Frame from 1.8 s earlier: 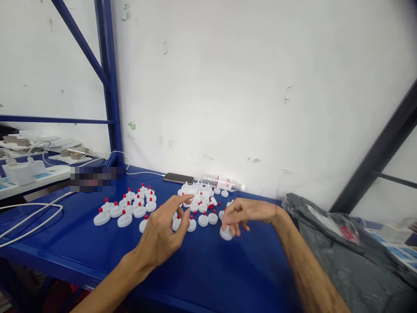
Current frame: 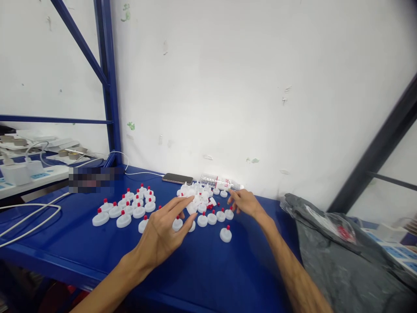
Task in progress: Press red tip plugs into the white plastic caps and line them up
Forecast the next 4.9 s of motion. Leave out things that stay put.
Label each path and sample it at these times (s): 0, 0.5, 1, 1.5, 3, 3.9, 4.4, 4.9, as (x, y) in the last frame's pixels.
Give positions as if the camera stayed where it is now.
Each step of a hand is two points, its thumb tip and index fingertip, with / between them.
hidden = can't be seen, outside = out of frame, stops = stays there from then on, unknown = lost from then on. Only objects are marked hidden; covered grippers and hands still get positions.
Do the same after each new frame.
right hand: (225, 198)/(228, 202) (218, 203)/(219, 202) (217, 191)/(216, 191) (200, 206)/(199, 204) (210, 201)/(210, 201) (198, 206)/(193, 195) (213, 196)/(216, 197) (210, 211)/(210, 209)

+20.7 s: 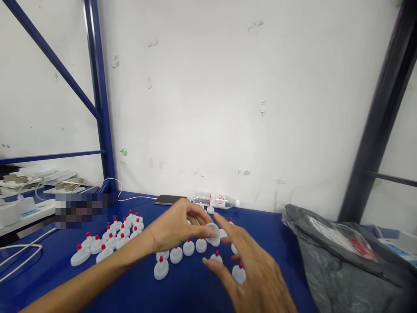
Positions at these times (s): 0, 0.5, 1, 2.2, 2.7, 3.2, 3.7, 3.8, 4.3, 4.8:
white plastic nozzle cap: (212, 233) (248, 227) (236, 232) (216, 237) (212, 242) (197, 270) stops
white plastic nozzle cap: hidden hidden hidden hidden hidden hidden hidden hidden (213, 225) (234, 229)
small red tip plug: hidden hidden hidden (206, 229) (206, 233) (197, 260) stops
left hand: (218, 233)/(214, 230) (184, 227)/(187, 228) (178, 237)/(186, 241) (207, 226)/(206, 225) (207, 229)/(205, 228) (197, 263)/(200, 251) (184, 224)/(184, 222) (183, 225)/(183, 225) (208, 214)/(206, 218) (194, 221)/(199, 223)
right hand: (213, 255)/(215, 216) (243, 230)/(241, 215) (232, 235)/(233, 224) (217, 247)/(215, 226) (213, 250)/(216, 219) (240, 233)/(236, 217) (244, 232)/(239, 221) (245, 232)/(238, 224) (222, 236)/(225, 214) (232, 232)/(230, 222)

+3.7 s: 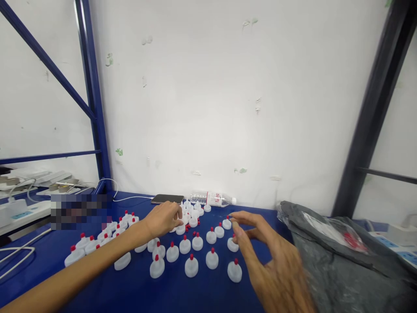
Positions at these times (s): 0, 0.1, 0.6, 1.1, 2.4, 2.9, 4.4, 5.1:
white plastic nozzle cap: hidden hidden (208, 222) (228, 226) (222, 230) (220, 236) (224, 250) (224, 250)
white plastic nozzle cap: hidden hidden hidden hidden hidden hidden (216, 219) (235, 224)
small red tip plug: hidden hidden hidden hidden (215, 217) (220, 224) (224, 242) (224, 242)
left hand: (181, 223)/(181, 221) (180, 224)/(179, 224) (204, 213)/(202, 217) (191, 219)/(196, 221) (218, 222)/(215, 218) (224, 229)/(225, 227) (215, 213)/(214, 217) (203, 222)/(207, 222)
right hand: (238, 228)/(233, 219) (239, 228)/(232, 221) (217, 234)/(220, 211) (227, 230)/(226, 220) (221, 235)/(221, 217) (252, 219)/(252, 210) (227, 228)/(228, 212) (232, 226)/(233, 217)

